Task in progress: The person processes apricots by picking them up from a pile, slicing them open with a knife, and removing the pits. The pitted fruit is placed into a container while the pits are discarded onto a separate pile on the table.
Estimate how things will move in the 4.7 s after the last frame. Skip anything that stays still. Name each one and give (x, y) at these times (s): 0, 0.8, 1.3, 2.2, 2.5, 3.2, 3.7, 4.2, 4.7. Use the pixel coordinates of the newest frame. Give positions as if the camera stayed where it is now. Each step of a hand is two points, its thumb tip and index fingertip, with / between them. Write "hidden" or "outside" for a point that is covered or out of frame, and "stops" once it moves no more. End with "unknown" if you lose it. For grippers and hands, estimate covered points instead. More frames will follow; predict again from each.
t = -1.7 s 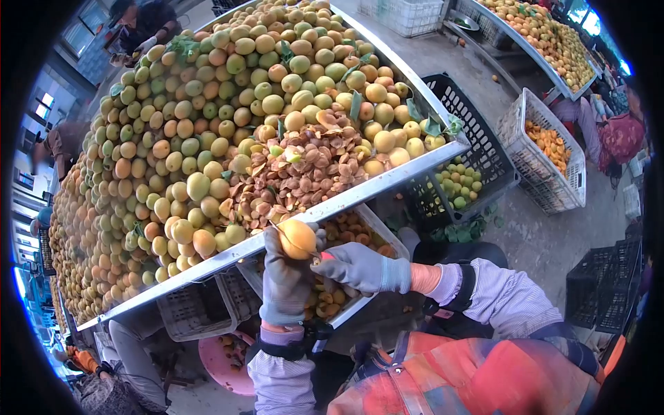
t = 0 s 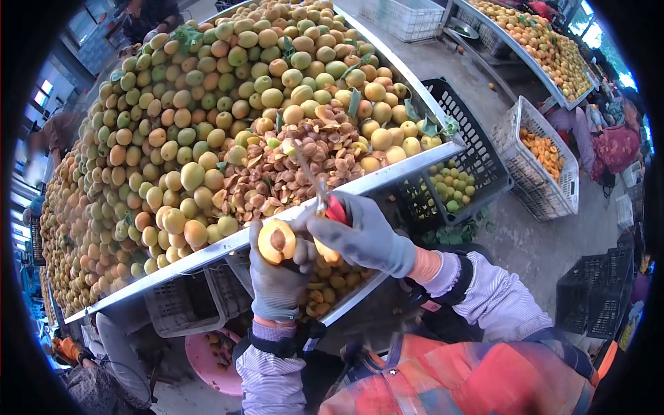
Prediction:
red-handled curved knife: (325, 197) (370, 149) (339, 193) (326, 195) (297, 242) (329, 153) (327, 159) (298, 216) (304, 232)
orange apricot: (276, 241) (326, 256) (338, 269) (304, 248) (286, 245) (302, 245) hidden hidden hidden
yellow-green apricot with orange blush: (173, 221) (173, 221) (173, 221) (173, 221) (173, 221) (173, 221) (172, 221) (197, 220) (264, 223)
left hand: (273, 252)/(298, 227) (310, 239)/(339, 228) (354, 281)/(345, 242) (282, 230)/(315, 235) (256, 231)/(287, 223) (297, 240)/(299, 224) (181, 222)/(159, 219) (206, 228)/(184, 199) (265, 241)/(250, 197)
right hand: (312, 225)/(307, 223) (353, 160)/(327, 190) (305, 208)/(318, 240) (306, 216)/(302, 222) (291, 262)/(295, 241) (307, 171)/(315, 166) (318, 165)/(321, 171) (298, 227)/(305, 237) (307, 247)/(310, 257)

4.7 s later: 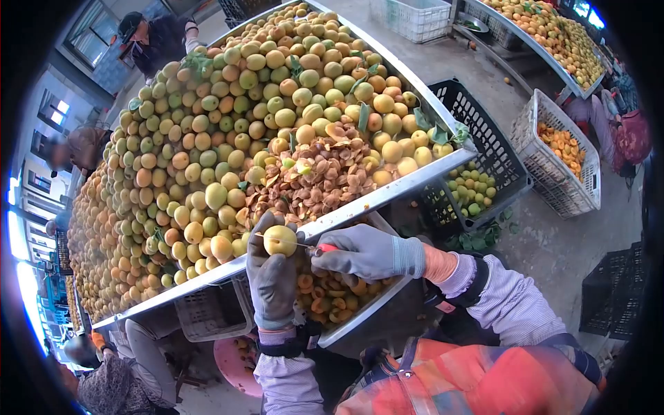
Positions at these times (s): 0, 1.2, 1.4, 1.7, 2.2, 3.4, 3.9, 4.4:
yellow-green apricot with orange blush: (279, 241) (284, 241) (287, 243) (288, 242) (279, 243) (290, 244) (296, 244) (296, 246)
left hand: (279, 257)/(266, 217) (281, 254)/(275, 220) (284, 254)/(279, 223) (281, 252)/(283, 223) (266, 250)/(274, 226) (294, 251)/(282, 223) (295, 245)/(299, 226) (273, 242)/(313, 233)
right hand: (317, 262)/(322, 270) (314, 262)/(322, 263) (313, 266)/(327, 265) (309, 264)/(319, 270) (305, 269)/(321, 276) (311, 266)/(320, 277) (314, 265)/(321, 269) (310, 271)/(319, 274)

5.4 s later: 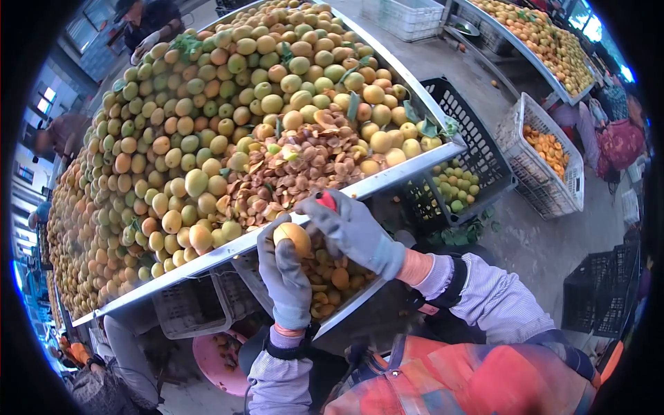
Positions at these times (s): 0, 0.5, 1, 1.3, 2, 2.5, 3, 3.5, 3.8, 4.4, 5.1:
red-handled curved knife: (320, 196) (293, 218) (295, 219) (322, 200) (339, 174) (363, 164) (350, 197) (342, 186) (355, 180) (363, 177) (386, 152)
yellow-green apricot with orange blush: (293, 239) (290, 244) (288, 249) (287, 252) (320, 252) (344, 267) (346, 270) (341, 269) (335, 264) (336, 258) (341, 262)
left hand: (280, 242)/(282, 223) (293, 242)/(293, 228) (311, 256)/(322, 255) (262, 237)/(305, 242) (287, 237)/(328, 239) (322, 247)/(352, 253) (337, 265)/(349, 259) (330, 254)/(343, 255) (329, 258)/(330, 245) (349, 254)/(342, 246) (331, 249)/(336, 240)
right hand: (310, 217)/(313, 218) (283, 227)/(302, 232) (287, 238)/(303, 239) (308, 218)/(313, 226) (323, 188)/(309, 203) (342, 174)/(326, 214) (314, 213)/(321, 241) (318, 196)/(321, 227) (334, 182)/(330, 216) (344, 175)/(335, 203) (365, 146)/(349, 179)

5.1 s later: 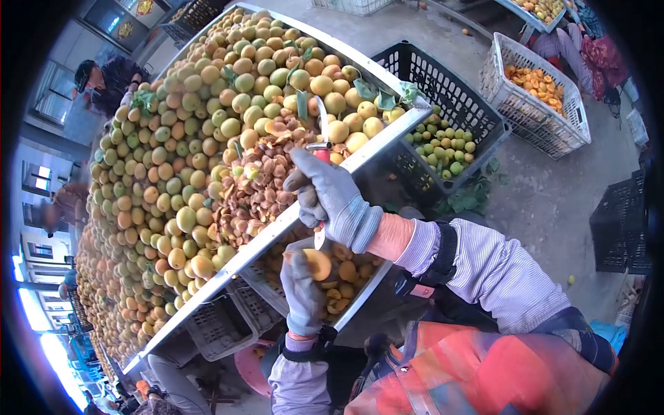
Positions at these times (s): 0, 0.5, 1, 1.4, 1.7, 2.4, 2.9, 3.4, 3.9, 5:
red-handled curved knife: (323, 147) (327, 135) (297, 163) (269, 217) (266, 234) (265, 257) (273, 263) (273, 262) (276, 264) (278, 258)
yellow-green apricot with orange blush: (315, 265) (265, 238) (305, 275) hidden hidden hidden hidden hidden hidden hidden
pale yellow apricot: (202, 267) (202, 267) (202, 267) (200, 267) (197, 263) (242, 264) (246, 263) stops
left hand: (300, 254)/(309, 243) (244, 223)/(278, 224) (293, 263)/(300, 256) (212, 266)/(189, 256) (202, 264)/(181, 253) (227, 281)/(219, 238) (230, 284)/(228, 238) (228, 283)/(229, 237) (226, 282)/(228, 238) (230, 275)/(233, 235)
right hand: (298, 149)/(294, 186) (304, 138)/(299, 168) (276, 173)/(282, 203) (263, 233)/(278, 235) (261, 253)/(279, 256) (261, 272)/(277, 286) (270, 278)/(291, 289) (269, 275)/(296, 289) (270, 275)/(299, 294) (269, 270)/(297, 286)

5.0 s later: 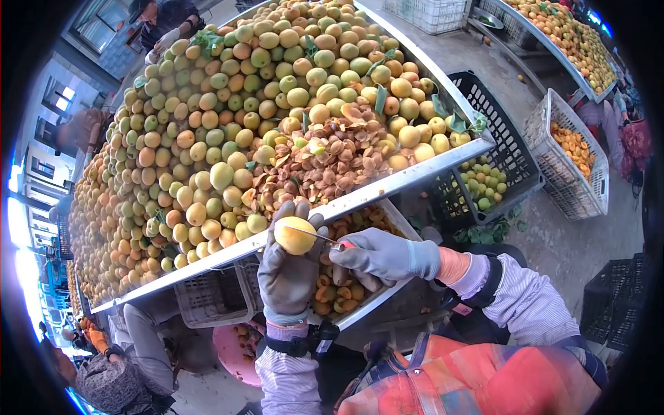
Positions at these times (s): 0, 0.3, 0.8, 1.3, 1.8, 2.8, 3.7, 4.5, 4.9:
red-handled curved knife: (338, 244) (338, 249) (338, 246) (336, 244) (336, 240) (337, 230) (337, 235) (340, 239) (339, 243)
pale yellow apricot: (295, 236) (300, 241) (309, 234) (312, 230) (319, 227) (317, 239) (310, 244) (312, 245) (320, 243)
left hand: (277, 249)/(286, 207) (285, 253)/(291, 208) (304, 246)/(302, 205) (301, 245)/(307, 207) (303, 237)/(306, 208) (293, 243)/(320, 217) (292, 236)/(324, 222) (305, 238)/(325, 228) (310, 241)/(323, 233)
right hand: (331, 253)/(345, 277) (333, 259)/(350, 285) (332, 256)/(351, 275) (330, 252)/(344, 282) (331, 246)/(344, 281) (335, 238)/(344, 276) (337, 238)/(349, 279) (330, 248)/(340, 266) (330, 254)/(335, 257)

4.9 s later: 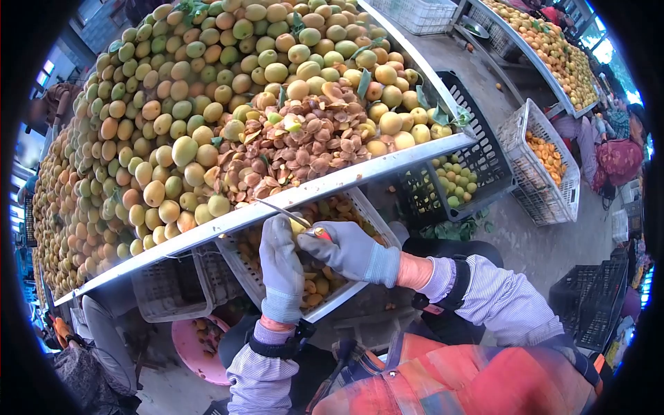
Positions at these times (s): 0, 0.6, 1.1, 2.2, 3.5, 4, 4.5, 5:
red-handled curved knife: (311, 230) (306, 241) (333, 176) (321, 228) (323, 239) (330, 237) (321, 237) (321, 229)
pale yellow apricot: (297, 226) (294, 229) (274, 225) (280, 226) (282, 229) (287, 226) (290, 226) (295, 218)
left hand: (280, 226)/(294, 218) (269, 230)/(291, 218) (247, 224)/(273, 199) (284, 244)/(252, 183) (297, 248)/(254, 184) (304, 244)/(255, 181) (297, 241)/(270, 185) (302, 229)/(293, 193)
right hand: (302, 241)/(305, 246) (304, 253)/(319, 233) (321, 193)/(326, 211) (311, 244)/(328, 261) (317, 254)/(340, 262) (332, 254)/(354, 248) (316, 255)/(332, 261) (314, 239)/(335, 263)

